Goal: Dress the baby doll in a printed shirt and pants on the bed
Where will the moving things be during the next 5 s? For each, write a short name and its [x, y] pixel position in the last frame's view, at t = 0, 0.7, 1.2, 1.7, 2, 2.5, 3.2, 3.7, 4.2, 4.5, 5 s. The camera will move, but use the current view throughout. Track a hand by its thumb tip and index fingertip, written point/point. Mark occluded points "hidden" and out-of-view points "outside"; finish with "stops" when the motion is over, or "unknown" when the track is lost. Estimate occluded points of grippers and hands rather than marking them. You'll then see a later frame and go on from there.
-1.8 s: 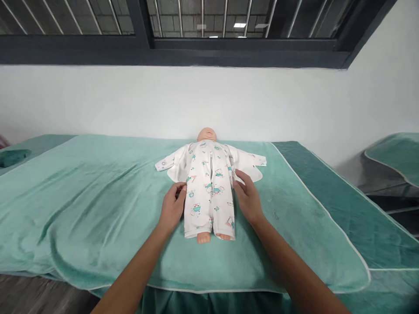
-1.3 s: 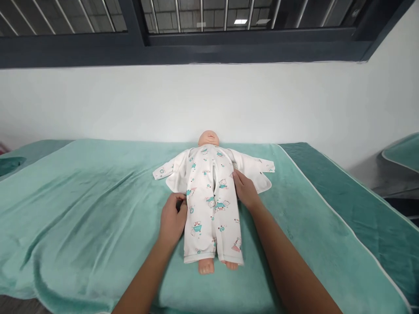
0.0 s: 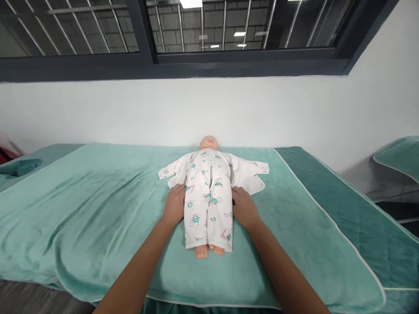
white printed baby shirt: [210, 160] [210, 164] [209, 167] [208, 169] [208, 169] [208, 172] [212, 174] stops
left hand: [191, 194]/[190, 198] [171, 184]/[164, 182] [168, 182]/[168, 184] [167, 173]/[168, 175] [208, 185]/[214, 184] [193, 190]/[196, 191] [204, 147]/[206, 148] [208, 143]/[209, 145] [209, 145]/[210, 147] stops
right hand: [231, 198]/[226, 200] [257, 181]/[263, 181] [225, 172]/[226, 177] [222, 190]/[224, 195] [219, 175]/[227, 185] [201, 154]/[202, 154] [215, 150]/[221, 156] [212, 143]/[213, 148] [211, 146]/[211, 148] [211, 146]/[211, 147] [209, 150]/[210, 149]

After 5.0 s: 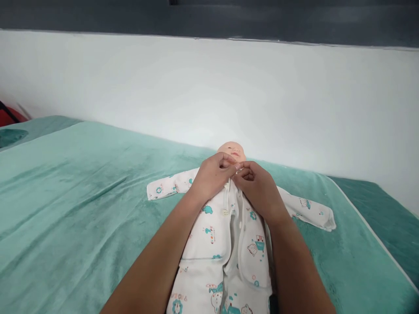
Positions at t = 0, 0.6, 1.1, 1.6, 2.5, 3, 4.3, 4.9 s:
white printed baby shirt: [230, 215] [228, 215] [226, 221] [223, 217] [228, 219] [225, 221] stops
left hand: [238, 166]/[237, 163] [233, 169]/[233, 161] [231, 170]/[231, 171] [227, 193]/[226, 191] [230, 187]/[230, 191] [232, 192]/[229, 193] [221, 215]/[223, 214] [229, 228]/[223, 228]
right hand: [234, 174]/[235, 170] [229, 174]/[233, 166] [232, 190]/[235, 173] [233, 197]/[240, 206] [236, 191]/[236, 192] [228, 200]/[231, 192] [229, 222]/[241, 240] [234, 209]/[238, 230]

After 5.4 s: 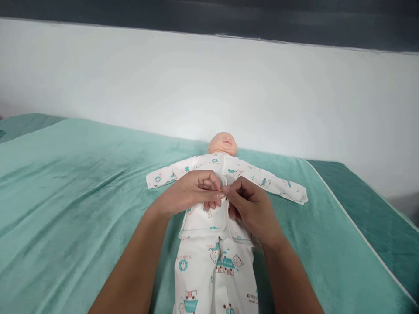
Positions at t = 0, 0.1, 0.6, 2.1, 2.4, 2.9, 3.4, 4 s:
left hand: [227, 195]/[220, 194] [227, 195]/[221, 194] [223, 201]/[221, 196] [227, 199]/[222, 194] [224, 204]/[219, 196] [220, 201]/[220, 201] [218, 180]/[217, 185] [223, 168]/[232, 156]
right hand: [224, 185]/[232, 199] [224, 185]/[232, 199] [224, 185]/[229, 199] [226, 182]/[231, 198] [229, 179]/[236, 196] [232, 177]/[236, 195] [243, 173]/[242, 185] [233, 179]/[227, 175]

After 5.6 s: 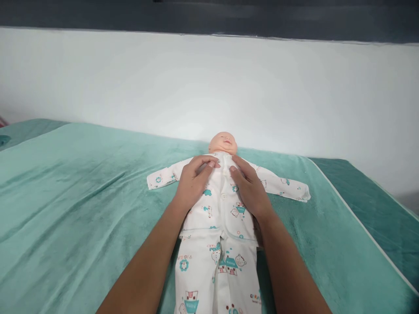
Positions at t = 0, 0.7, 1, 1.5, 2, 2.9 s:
left hand: [213, 162]/[219, 162] [196, 163]/[202, 159] [170, 182]/[170, 165] [150, 173]/[148, 168] [148, 172]/[143, 168] [160, 174]/[165, 165]
right hand: [232, 166]/[228, 156] [250, 169]/[247, 163] [287, 191]/[288, 183] [299, 190]/[303, 185] [301, 192]/[301, 180] [285, 188]/[283, 178]

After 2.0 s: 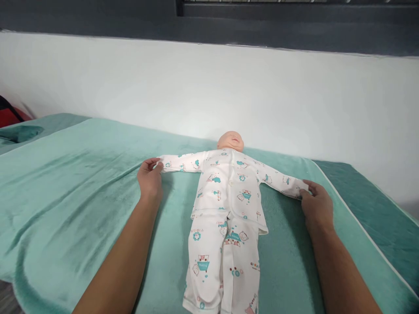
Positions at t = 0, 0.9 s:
left hand: [164, 163]/[159, 160] [174, 166]/[178, 158]
right hand: [301, 189]/[302, 179] [287, 185]/[286, 176]

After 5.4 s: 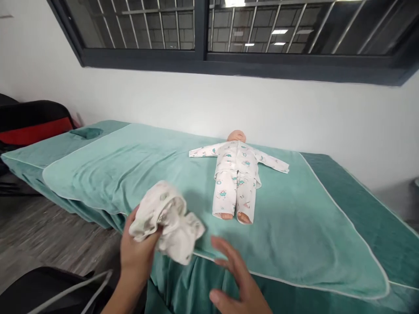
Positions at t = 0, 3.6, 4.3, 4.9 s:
white printed baby shirt: [236, 160] [236, 160] [236, 168] [235, 169]
crumpled cream baby clothes: [165, 220] [299, 200] stops
left hand: [161, 221]/[145, 205] [215, 180]/[219, 178] [237, 141]/[244, 141] [236, 143]/[243, 141]

